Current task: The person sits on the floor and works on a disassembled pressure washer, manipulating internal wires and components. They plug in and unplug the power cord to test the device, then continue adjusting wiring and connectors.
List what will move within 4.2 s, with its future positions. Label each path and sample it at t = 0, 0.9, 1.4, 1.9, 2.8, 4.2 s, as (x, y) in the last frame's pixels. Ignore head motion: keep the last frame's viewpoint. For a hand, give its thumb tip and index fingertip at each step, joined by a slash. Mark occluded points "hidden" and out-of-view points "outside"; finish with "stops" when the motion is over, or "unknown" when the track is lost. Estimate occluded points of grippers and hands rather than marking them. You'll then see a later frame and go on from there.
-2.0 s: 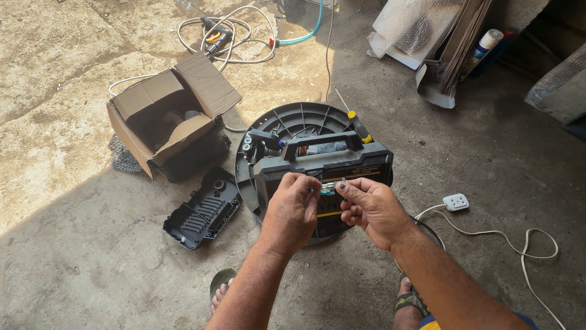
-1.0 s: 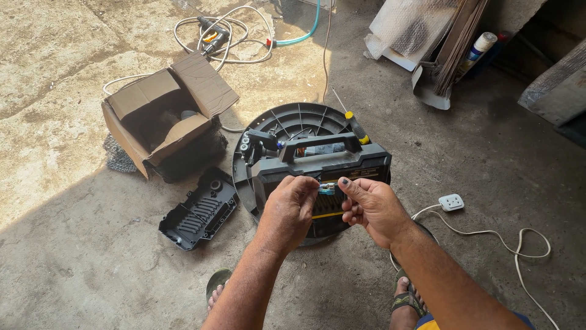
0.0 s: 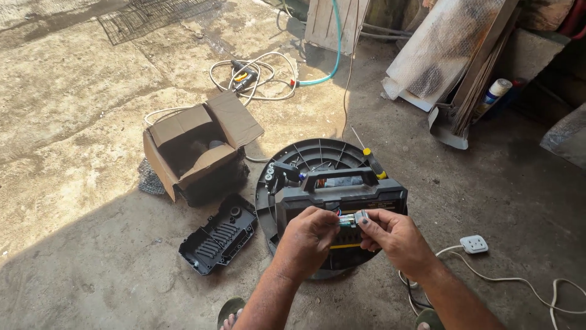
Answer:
left hand: (338, 226)/(338, 223) (342, 229)/(340, 227) (340, 227)/(338, 224) (339, 225)/(341, 224) (336, 221)/(339, 218) (351, 231)/(344, 218)

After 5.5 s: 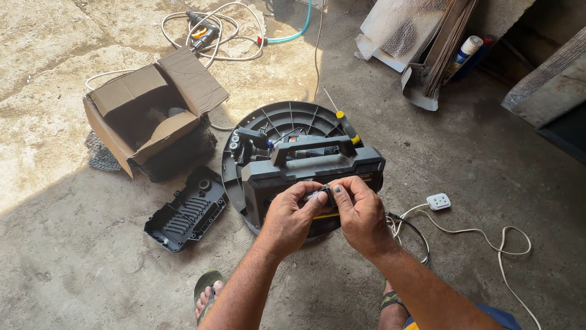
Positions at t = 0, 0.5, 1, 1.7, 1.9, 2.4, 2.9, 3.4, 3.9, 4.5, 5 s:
black and red rocker switch with wires: (325, 192) (321, 186) (326, 181) (327, 181) (326, 181) (325, 183) (321, 182) (318, 184) (315, 182) (318, 177) (315, 185)
left hand: (322, 194)/(325, 191) (313, 184)/(318, 185) (321, 184)/(314, 178) (319, 183)/(318, 183) (319, 184)/(317, 184) (315, 182)/(317, 182) (311, 180)/(316, 181) (307, 180)/(315, 180) (303, 179)/(315, 180) (312, 181)/(317, 173) (299, 176)/(317, 182)
right hand: (337, 188)/(331, 190) (325, 199)/(326, 185) (339, 184)/(330, 183) (339, 185)/(332, 182) (339, 184)/(332, 181) (338, 184)/(331, 182) (332, 191)/(328, 181) (332, 189)/(326, 182) (324, 197)/(320, 179) (324, 196)/(325, 171) (319, 199)/(321, 176)

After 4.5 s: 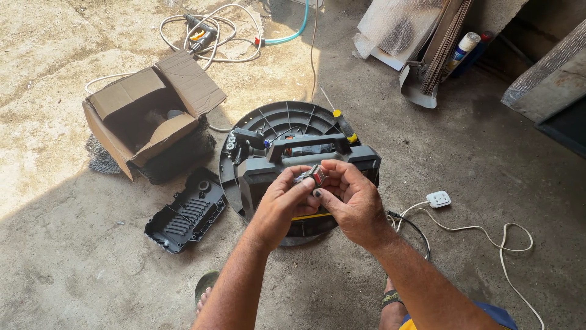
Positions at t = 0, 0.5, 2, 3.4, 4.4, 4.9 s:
black and red rocker switch with wires: (314, 175) (312, 183) (324, 186) (305, 196) (304, 191) (306, 190)
left hand: (308, 179)/(313, 171) (295, 174)/(313, 179) (308, 184)/(320, 187) (303, 211)/(297, 203) (293, 198)/(297, 193) (295, 193)/(299, 190)
right hand: (321, 193)/(321, 169) (316, 196)/(317, 173) (340, 168)/(327, 180) (315, 208)/(308, 186) (318, 197)/(308, 185) (316, 191)/(311, 182)

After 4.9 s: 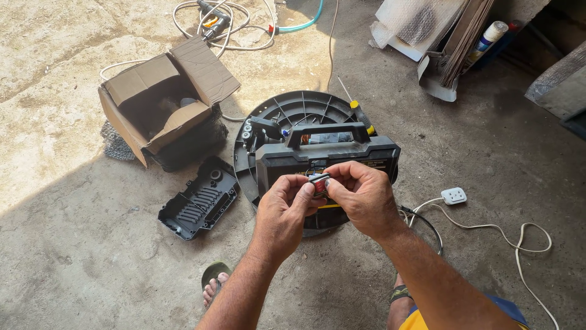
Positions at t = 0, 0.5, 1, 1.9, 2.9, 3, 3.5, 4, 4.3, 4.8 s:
black and red rocker switch with wires: (319, 182) (319, 199) (321, 211) (329, 209) (326, 216) (325, 217) (326, 215) (334, 216) (340, 206) (339, 207)
left hand: (308, 185)/(312, 182) (306, 196)/(308, 193) (315, 215)/(315, 202) (309, 203)/(312, 205) (316, 204)/(320, 196) (316, 205)/(319, 198) (312, 194)/(316, 191) (315, 189)/(314, 185) (311, 185)/(306, 181) (316, 190)/(307, 183)
right hand: (329, 183)/(324, 174) (331, 208)/(327, 196) (326, 223)/(320, 201) (325, 221)/(327, 199) (338, 204)/(323, 204) (337, 205)/(322, 207) (330, 215)/(321, 218) (341, 203)/(326, 218) (352, 192)/(333, 204) (351, 193)/(329, 201)

